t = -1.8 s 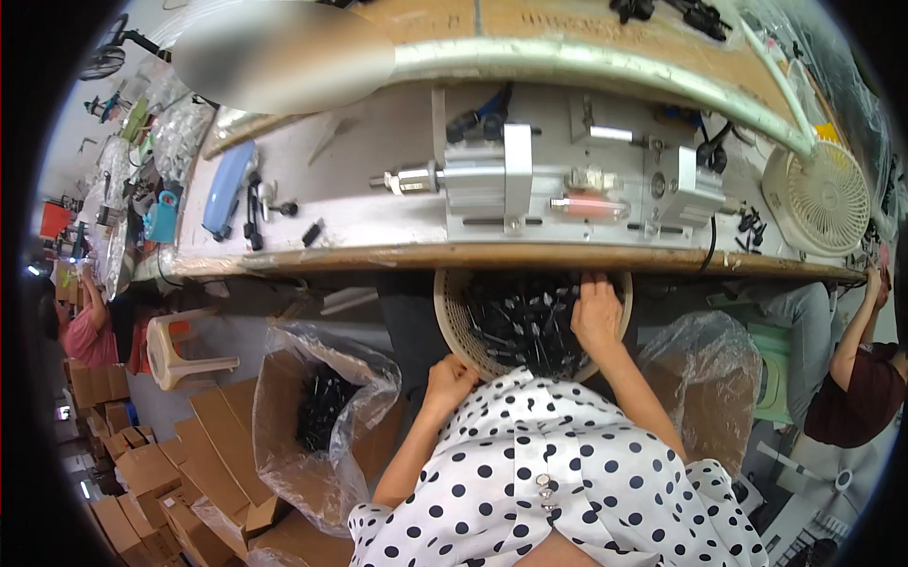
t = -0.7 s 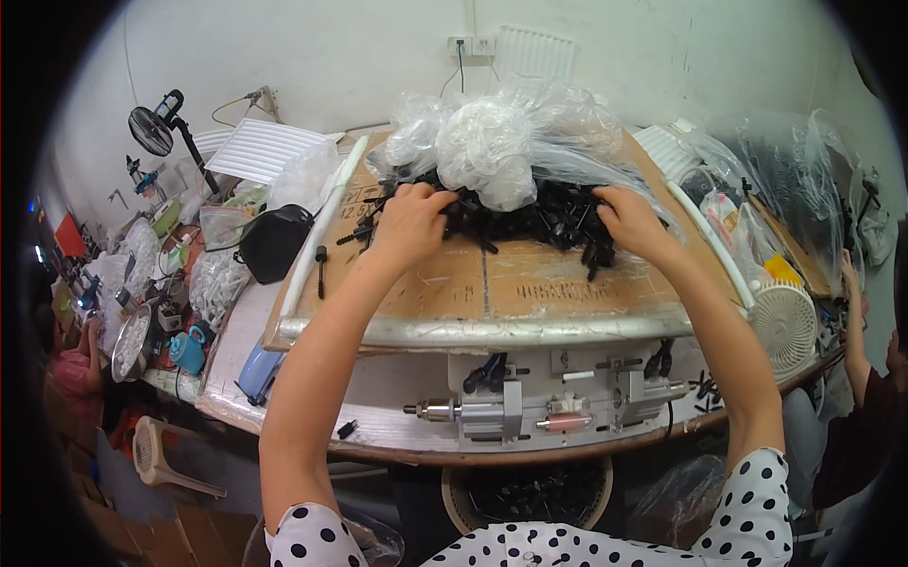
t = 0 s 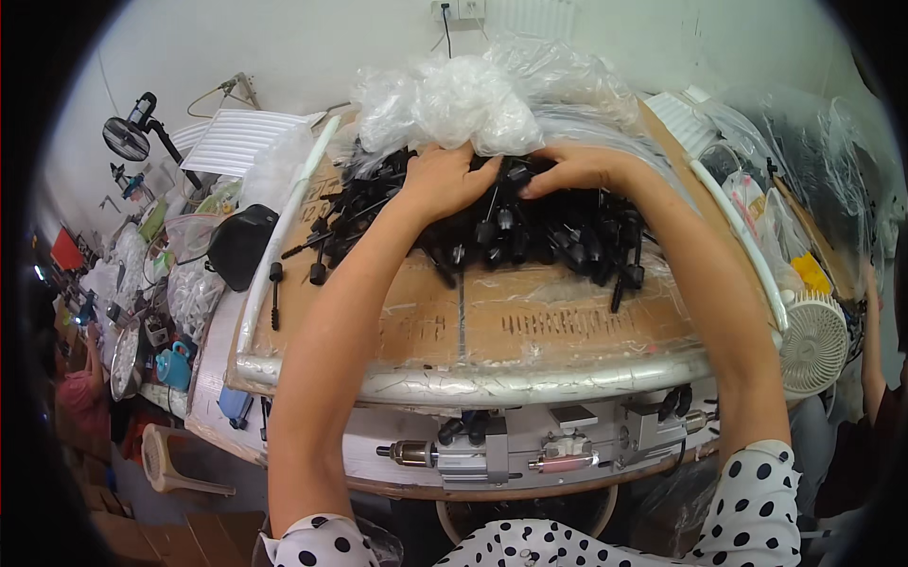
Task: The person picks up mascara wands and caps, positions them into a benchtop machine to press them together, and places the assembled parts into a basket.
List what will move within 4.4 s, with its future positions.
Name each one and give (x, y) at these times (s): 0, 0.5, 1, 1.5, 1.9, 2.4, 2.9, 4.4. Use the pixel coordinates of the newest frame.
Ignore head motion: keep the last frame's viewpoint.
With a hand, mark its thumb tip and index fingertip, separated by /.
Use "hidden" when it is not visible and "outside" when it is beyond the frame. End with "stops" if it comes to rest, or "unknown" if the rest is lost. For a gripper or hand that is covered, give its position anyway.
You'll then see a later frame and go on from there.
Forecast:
pile of black mascara wands: (490, 224) (513, 253) (497, 227) stops
black mascara wand with cap: hidden hidden hidden hidden (432, 314) (436, 309) (417, 355) hidden
black mascara wand with cap: hidden hidden hidden hidden hidden (545, 306) (579, 240) hidden
left hand: (499, 160)/(479, 124) (507, 238)/(496, 200) (382, 304)/(411, 296) (449, 329)/(454, 314) (437, 312)/(443, 304) (435, 304)/(443, 295) (419, 356)/(431, 334) (528, 515)/(528, 494)
right hand: (522, 197)/(506, 164) (565, 258)/(553, 206) (574, 316)/(574, 306) (512, 291)/(518, 274) (558, 262)/(552, 253) (535, 316)/(539, 288) (587, 229)/(568, 226) (567, 331)/(559, 315)

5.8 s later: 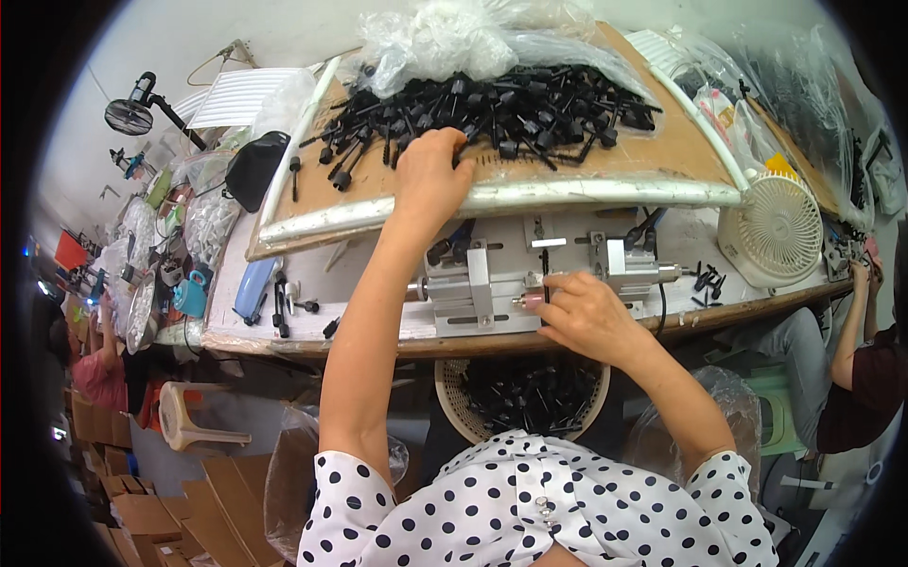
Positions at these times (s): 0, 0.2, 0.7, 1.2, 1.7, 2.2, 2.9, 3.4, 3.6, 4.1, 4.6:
black mascara wand with cap: (458, 153) (466, 140) (537, 295) (545, 272) (548, 278) hidden hidden hidden hidden hidden hidden
black mascara wand with cap: hidden hidden hidden (542, 127) (588, 160) (549, 289) (547, 271) stops
left hand: (464, 160)/(460, 141) (468, 155)/(466, 131) (543, 329)/(540, 309) (562, 320)/(557, 296) (562, 328)/(557, 306) (423, 419)/(451, 392) outside outside/(378, 564) outside outside (392, 403)/(291, 107)
right hand: (546, 330)/(535, 305) (546, 329)/(535, 306) (534, 188)/(539, 173) (555, 137)/(544, 114) (581, 193)/(567, 147) (553, 336)/(542, 313) (549, 331)/(541, 314) stops

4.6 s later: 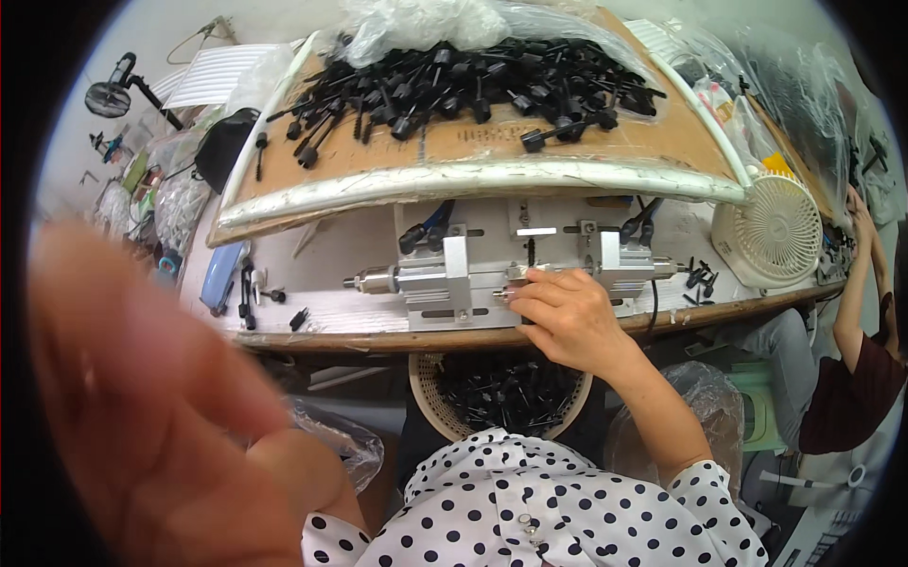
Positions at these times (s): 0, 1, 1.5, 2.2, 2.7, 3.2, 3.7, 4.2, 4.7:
black mascara wand with cap: (531, 262) (532, 262) (533, 259) (531, 262) (532, 299) hidden hidden hidden hidden
black mascara wand with cap: hidden hidden hidden hidden (418, 122) (511, 305) (526, 261) hidden hidden
black mascara wand with cap: (548, 136) (548, 136) (548, 136) (548, 136) (548, 136) (529, 130) (639, 215) (543, 304) (532, 266)
right hand: (527, 325)/(518, 308) (532, 319)/(521, 308) (532, 322)/(523, 306) (534, 321)/(522, 307) (527, 364)/(526, 351) (514, 135)/(540, 128) (618, 243)/(623, 213) (546, 350)/(543, 326) (528, 321)/(520, 301)

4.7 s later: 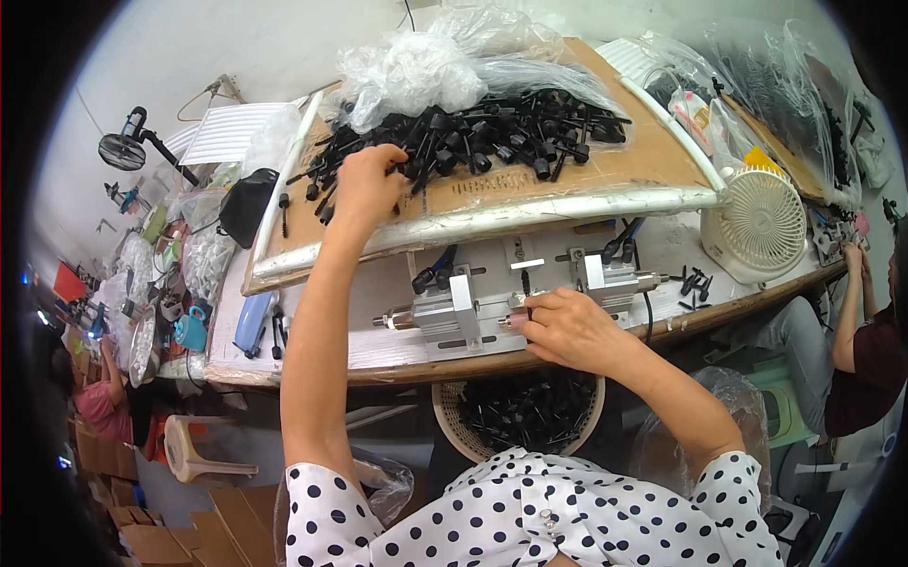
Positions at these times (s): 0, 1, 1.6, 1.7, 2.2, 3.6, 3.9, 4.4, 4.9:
black mascara wand with cap: (399, 169) (529, 286) hidden hidden hidden hidden hidden hidden hidden
black mascara wand with cap: hidden (573, 200) (556, 292) (556, 292) (574, 289) (491, 362) (500, 351) (528, 290) (528, 331)
black mascara wand with cap: hidden (566, 140) (554, 175) (554, 175) (570, 169) (530, 294) (535, 312) (565, 328) (558, 348)
left hand: (394, 174)/(397, 160) (549, 330)/(541, 314) (533, 306)/(539, 297) (544, 299)/(557, 289) (545, 296)/(560, 286) (491, 388)/(494, 379) (509, 383)/(507, 364) (546, 340)/(540, 314) (538, 367)/(532, 350)
right hand: (533, 343)/(523, 326) (582, 138)/(570, 129) (564, 190)/(559, 169) (565, 189)/(560, 170) (591, 178)/(577, 160) (543, 340)/(533, 326) (551, 346)/(540, 332) (579, 372)/(572, 353) (577, 392)/(575, 371)

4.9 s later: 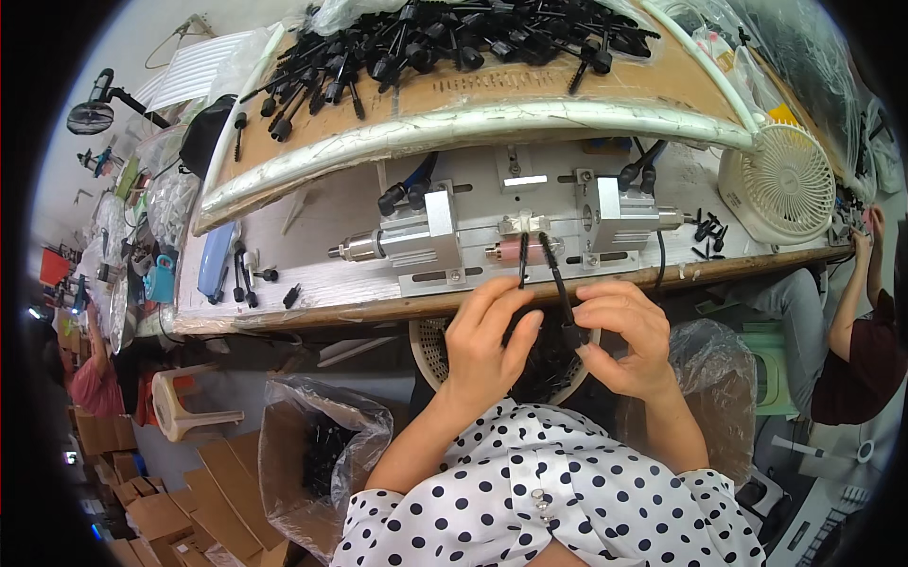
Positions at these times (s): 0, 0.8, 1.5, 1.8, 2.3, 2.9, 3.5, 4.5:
black mascara wand with cap: (559, 289) (518, 318) hidden hidden hidden hidden hidden hidden
black mascara wand with cap: hidden hidden hidden hidden (603, 74) (524, 224) hidden hidden
black mascara wand with cap: hidden hidden hidden hidden (337, 69) (417, 204) (473, 262) (529, 322)
black mascara wand with cap: hidden hidden hidden hidden hidden (637, 57) (637, 57) (555, 250)
left hand: (533, 310)/(527, 288) (515, 328)/(539, 332) (477, 341)/(479, 323) (367, 197)/(375, 186) (328, 80)/(330, 65) (406, 231)/(409, 224) (478, 308)/(474, 277) (474, 268)/(475, 248)
right hand: (578, 343)/(579, 319) (536, 377)/(535, 359) (595, 95)/(588, 87) (589, 23)/(589, 20) (619, 91)/(615, 75) (529, 276)/(529, 264) (552, 327)/(547, 279) (560, 305)/(563, 273)

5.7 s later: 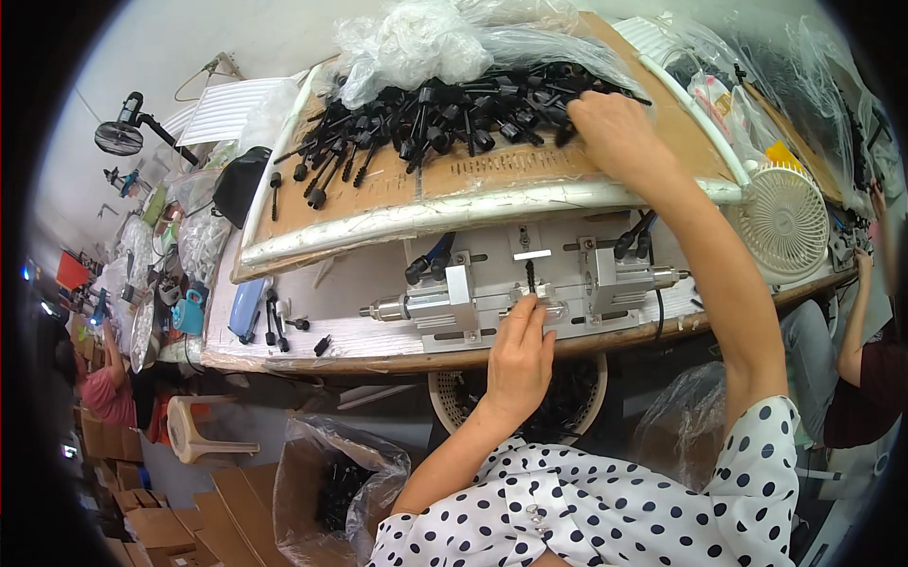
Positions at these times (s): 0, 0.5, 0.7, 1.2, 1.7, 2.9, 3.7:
black mascara wand with cap: (532, 283) (532, 294) (526, 325) hidden hidden hidden hidden
black mascara wand with cap: (567, 132) (568, 121) (592, 160) (532, 281) hidden hidden hidden
black mascara wand with cap: hidden hidden hidden (427, 83) (509, 307) hidden hidden
black mascara wand with cap: hidden hidden hidden hidden hidden (613, 143) (640, 174)
black mascara wand with cap: hidden hidden hidden hidden hidden (411, 187) (525, 282)
left hand: (550, 336)/(542, 309) (553, 339)/(546, 321) (435, 159)/(435, 160) (418, 94)/(410, 77) (517, 353)/(516, 322) (412, 199)/(425, 184) (548, 323)/(541, 305)
right hand: (593, 128)/(588, 123) (558, 122)/(596, 132) (580, 195)/(586, 170) (539, 340)/(529, 319) (571, 238)/(573, 214) (623, 143)/(621, 133) (642, 229)/(632, 187)

